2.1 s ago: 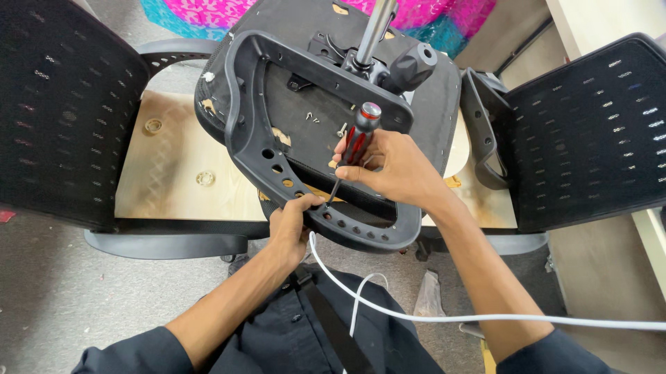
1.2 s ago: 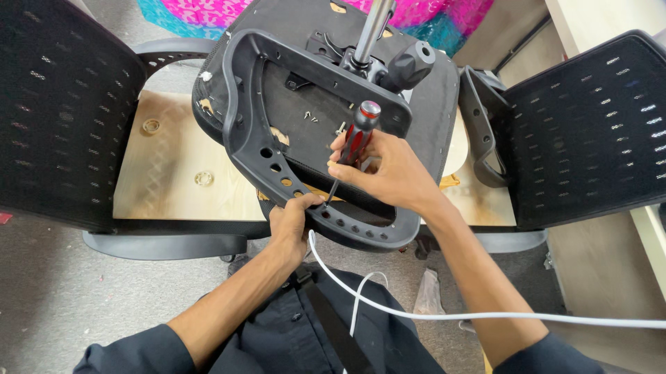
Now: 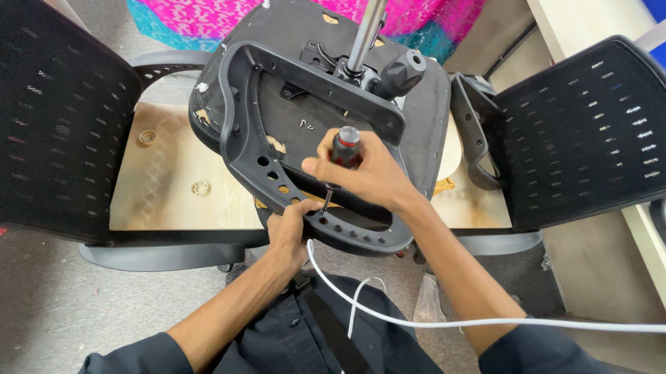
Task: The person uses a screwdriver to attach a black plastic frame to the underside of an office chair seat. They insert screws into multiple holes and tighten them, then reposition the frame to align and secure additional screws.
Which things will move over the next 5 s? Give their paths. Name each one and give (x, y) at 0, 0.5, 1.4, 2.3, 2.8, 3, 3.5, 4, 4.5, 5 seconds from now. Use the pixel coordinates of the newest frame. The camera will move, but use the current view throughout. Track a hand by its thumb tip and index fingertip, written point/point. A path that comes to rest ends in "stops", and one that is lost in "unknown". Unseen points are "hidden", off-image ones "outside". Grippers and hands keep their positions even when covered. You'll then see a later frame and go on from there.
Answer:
red and black screwdriver: (341, 161) (341, 169) (346, 163) (345, 163) (408, 145) (413, 164) (371, 194) (351, 232) (351, 217) (359, 204)
black plastic armrest frame: (268, 177) (269, 176) (269, 177) (268, 175) (265, 174) (257, 173) (166, 212) (151, 222) (191, 188) (249, 167)
left hand: (317, 204)/(311, 201) (317, 203)/(308, 202) (316, 205)/(308, 202) (313, 204)/(310, 202) (306, 211)/(305, 202) (297, 209)/(294, 200) (218, 247)/(223, 230) (184, 257)/(190, 245) (211, 217)/(212, 213) (283, 205)/(259, 197)
right hand: (307, 166)/(333, 173) (328, 112)/(343, 149) (356, 125)/(347, 165) (343, 141)/(337, 139) (437, 102)/(426, 106) (435, 110)/(424, 117) (322, 170)/(343, 190) (295, 224)/(317, 233) (311, 204)/(322, 209) (330, 190)/(339, 189)

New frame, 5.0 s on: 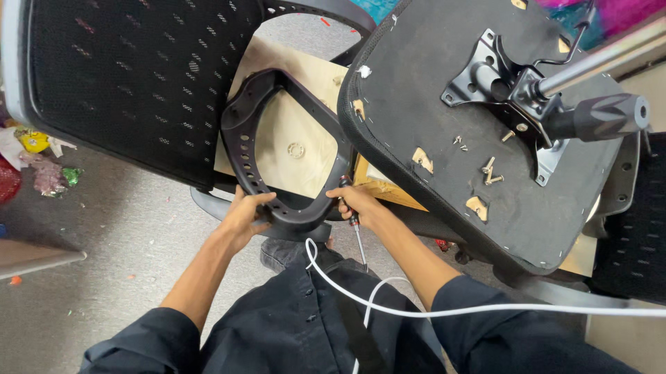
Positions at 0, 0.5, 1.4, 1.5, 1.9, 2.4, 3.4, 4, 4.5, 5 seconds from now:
red and black screwdriver: (354, 217) (356, 206) (361, 209) (360, 206) (380, 204) (414, 222) (454, 234) (415, 205) (418, 187) (426, 208)
black plastic armrest frame: (241, 152) (274, 141) (228, 204) stops
black plastic armrest frame: (622, 179) (622, 179) (622, 179) (622, 179) (622, 179) (622, 179) (622, 179) (469, 152) (488, 142) (505, 162)
left hand: (273, 197)/(256, 181) (288, 192)/(284, 183) (291, 179)/(293, 169) (289, 176)/(291, 166) (314, 172)/(321, 178) (373, 196)/(377, 201) (397, 201)/(400, 194) (402, 196)/(402, 194) (403, 205)/(402, 200) (400, 205)/(398, 196)
right hand: (329, 194)/(339, 195) (346, 178)/(353, 182) (328, 188)/(333, 194) (326, 191)/(331, 194) (345, 190)/(350, 196) (378, 208)/(390, 216) (426, 206)/(428, 212) (434, 176)/(409, 187) (440, 169)/(435, 167) (447, 184)/(440, 183)

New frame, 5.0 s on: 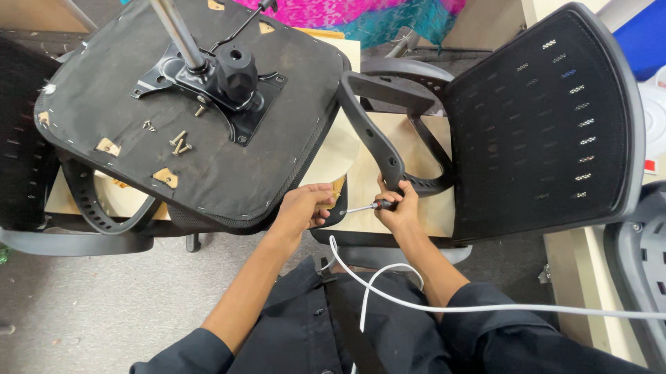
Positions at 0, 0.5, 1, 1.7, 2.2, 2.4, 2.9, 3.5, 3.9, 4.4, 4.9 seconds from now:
red and black screwdriver: (379, 205) (394, 226) (398, 211) (382, 201) (353, 203) (345, 202) (339, 182) (344, 153) stops
black plastic armrest frame: (375, 140) (431, 186) (412, 168) (345, 119) (252, 79) (209, 75) (173, 71) (201, 60) (192, 57) (203, 56) (212, 49)
left hand: (328, 196)/(333, 189) (245, 152)/(279, 156) (265, 165)/(268, 173) (227, 197)/(220, 195) (210, 181)/(205, 187) (209, 180)/(204, 183) (211, 171)/(221, 178) (243, 188)/(257, 228) (252, 130)/(261, 137) (232, 109)/(227, 97) (233, 96)/(236, 86)
right hand: (400, 180)/(394, 179) (397, 202)/(409, 205) (383, 199)/(390, 195) (370, 155)/(365, 174) (327, 182)/(310, 181) (319, 179)/(308, 182) (310, 160)/(317, 166) (318, 147)/(330, 132) stops

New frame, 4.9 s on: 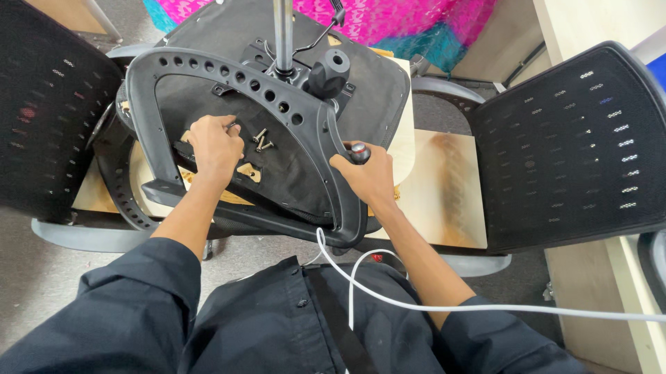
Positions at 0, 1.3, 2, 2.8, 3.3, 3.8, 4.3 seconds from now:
red and black screwdriver: (360, 157) (358, 157) (358, 158) (361, 183) (362, 186) (336, 170) (332, 161)
black plastic armrest frame: (267, 91) (277, 107) (278, 107) (272, 106) (275, 102) (254, 89) (244, 89)
left hand: (236, 127)/(236, 118) (311, 204)/(315, 198) (332, 227)/(327, 194) (326, 228)/(325, 197) (323, 234)/(324, 201) (302, 215)/(300, 182) (299, 198)/(291, 179)
right hand: (335, 159)/(340, 145) (334, 160)/(340, 149) (336, 161)/(337, 147) (329, 162)/(336, 168) (333, 168)/(338, 174) (301, 147)/(315, 152) (294, 141)/(311, 151)

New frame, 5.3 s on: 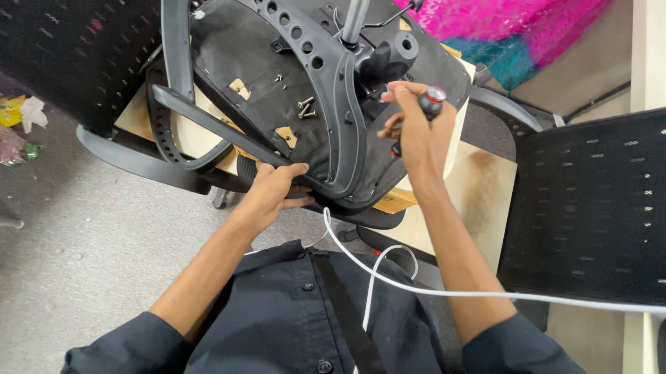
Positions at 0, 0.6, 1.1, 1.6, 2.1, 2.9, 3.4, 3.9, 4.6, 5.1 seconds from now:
red and black screwdriver: (414, 123) (409, 146) (407, 179) (386, 191) (389, 194) (382, 198) (379, 194) (376, 199) (372, 193) (375, 188)
left hand: (304, 167)/(280, 155) (305, 165)/(301, 163) (303, 164)/(295, 162) (304, 164)/(290, 161) (304, 164)/(289, 162) (304, 166)/(277, 153) (303, 165)/(285, 159) stops
right hand: (403, 89)/(391, 89) (412, 138)/(402, 136) (405, 180)/(400, 168) (383, 193)/(382, 182) (389, 196)/(386, 183) (376, 193)/(379, 187) (370, 195)/(376, 178) (368, 224)/(378, 169) (367, 191)/(367, 195) (372, 205)/(367, 174)

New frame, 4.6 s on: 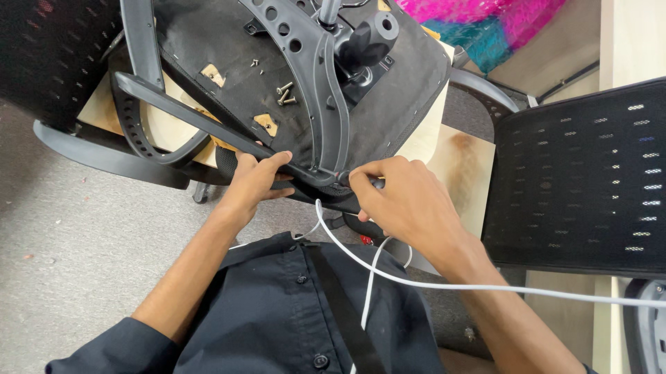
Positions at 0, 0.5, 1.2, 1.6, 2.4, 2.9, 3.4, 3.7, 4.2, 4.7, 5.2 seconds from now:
red and black screwdriver: (359, 182) (362, 177) (359, 173) (359, 166) (359, 170) stops
right hand: (355, 180)/(354, 183) (360, 194)/(354, 163) (334, 172)/(346, 156) (360, 183)/(351, 151) (343, 182)/(349, 148) (347, 178)/(351, 160) (345, 183)/(359, 156) (364, 194)/(359, 167) (345, 174)/(359, 187) (364, 194)/(357, 165) (349, 166)/(357, 172)

